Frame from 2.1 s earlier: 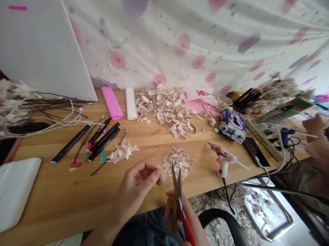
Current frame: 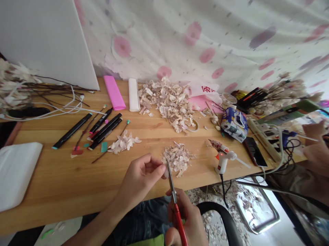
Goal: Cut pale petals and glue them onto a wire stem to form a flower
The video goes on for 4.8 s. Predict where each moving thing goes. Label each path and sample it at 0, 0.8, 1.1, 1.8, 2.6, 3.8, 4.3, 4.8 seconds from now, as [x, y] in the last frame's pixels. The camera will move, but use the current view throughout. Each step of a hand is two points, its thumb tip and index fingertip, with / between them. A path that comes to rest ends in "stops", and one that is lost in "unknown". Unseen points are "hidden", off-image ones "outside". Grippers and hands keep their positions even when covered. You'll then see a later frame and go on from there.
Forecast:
red and yellow scissors: [175, 202] [180, 202] [180, 202] [183, 205] [180, 203] [196, 190] stops
pale petal: [166, 172] [173, 183] [172, 182] [174, 179] [173, 180] stops
left hand: [168, 167]/[163, 170] [173, 179]/[171, 181] [174, 178]/[171, 180] [173, 173]/[171, 177] [172, 175]/[172, 180] [173, 179]/[174, 184] [172, 179]/[174, 185] [175, 181]/[175, 180]
right hand: outside/[163, 199] outside/[169, 196] [182, 245]/[168, 199] outside/[168, 192] [181, 244]/[169, 196] [176, 183]/[183, 175] stops

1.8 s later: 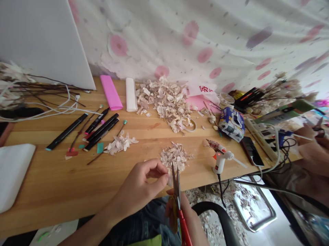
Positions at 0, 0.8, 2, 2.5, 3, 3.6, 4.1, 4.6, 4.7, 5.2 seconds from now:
red and yellow scissors: [179, 206] [177, 204] [193, 191] [195, 190] [194, 190] [187, 193] [173, 199] stops
pale petal: [170, 180] [169, 181] [171, 181] [172, 183] [172, 182] [166, 170] stops
left hand: [169, 174]/[167, 178] [168, 176]/[168, 181] [169, 180]/[170, 185] [169, 180]/[170, 186] [172, 182]/[172, 181] [165, 168]/[160, 164] [164, 165]/[160, 164] [167, 167]/[163, 168] [166, 167]/[163, 168] [165, 165]/[161, 166]
right hand: outside/[165, 193] outside/[166, 197] [173, 184]/[180, 176] [173, 185]/[181, 178] [173, 183]/[180, 178] [177, 198]/[175, 181] [162, 215]/[163, 185] [161, 229]/[163, 189] [163, 231]/[163, 190] [164, 232]/[163, 197]

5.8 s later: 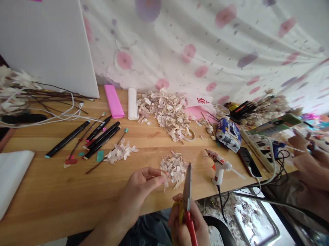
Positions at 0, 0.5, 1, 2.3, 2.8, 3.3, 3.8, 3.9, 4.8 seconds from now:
red and yellow scissors: [186, 208] [189, 206] [192, 204] [185, 199] [185, 201] [182, 201] [182, 197] [178, 202] [173, 206]
pale petal: [165, 180] [168, 183] [160, 175] [167, 191] [167, 190] [165, 191] [163, 175] [165, 174] [170, 178]
left hand: [167, 176]/[163, 178] [167, 179]/[164, 184] [154, 169]/[151, 174] [162, 190]/[164, 197] [162, 195]/[162, 201] [159, 192]/[157, 196] [164, 178]/[160, 182] [166, 175]/[162, 181] [172, 180]/[169, 190]

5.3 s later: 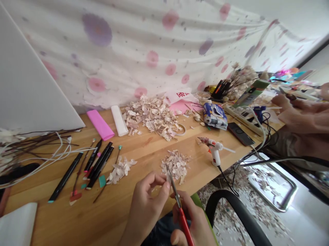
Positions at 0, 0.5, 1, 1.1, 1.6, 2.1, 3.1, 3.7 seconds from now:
red and yellow scissors: [179, 203] [189, 188] [188, 182] [187, 181] [179, 180] [178, 183] [173, 210] [174, 210]
pale petal: [169, 180] [167, 177] [167, 183] [167, 186] [169, 194] [163, 188] stops
left hand: [168, 180]/[168, 189] [167, 178]/[167, 186] [163, 178]/[168, 187] [161, 178]/[170, 188] [169, 191]/[172, 199] [164, 185]/[160, 193] [163, 194]/[157, 197] [165, 192]/[157, 194]
right hand: [172, 244]/[165, 196] [170, 192]/[174, 184] [169, 185]/[173, 178] [169, 188]/[170, 183] [169, 195]/[166, 194] [180, 187]/[165, 204] outside/[155, 211] outside/[160, 224]

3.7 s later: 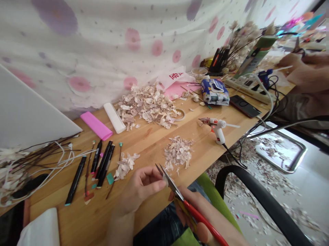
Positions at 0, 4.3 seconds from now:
red and yellow scissors: [180, 197] [188, 180]
left hand: [169, 182]/[162, 184] [154, 167]/[157, 169]
right hand: [210, 234]/[169, 211] [171, 188]/[175, 184]

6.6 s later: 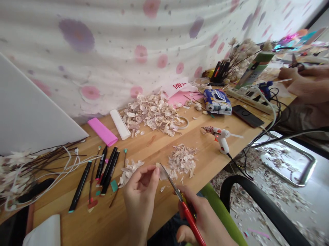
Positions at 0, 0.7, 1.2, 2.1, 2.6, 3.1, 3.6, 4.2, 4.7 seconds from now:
red and yellow scissors: [181, 199] [185, 196] [191, 194] [186, 192] [193, 190] [185, 196] [185, 193] [183, 192] [190, 175]
pale petal offcut: [162, 172] [159, 170] [163, 172] [164, 175] [165, 174] [162, 175] [167, 186] [167, 180] [170, 178]
left hand: [157, 168]/[155, 169] [155, 165]/[153, 163] [161, 168]/[160, 168] [164, 172]/[162, 171] [164, 170]/[160, 170] [159, 171]/[155, 169] [168, 179]/[167, 181] [167, 175]/[167, 175] [168, 173]/[167, 175]
right hand: [180, 245]/[165, 187] outside/[170, 192] outside/[175, 177] outside/[173, 180] [187, 215]/[179, 182] [173, 242]/[172, 178] outside/[175, 185] [171, 235]/[172, 185] [179, 193]/[178, 171]

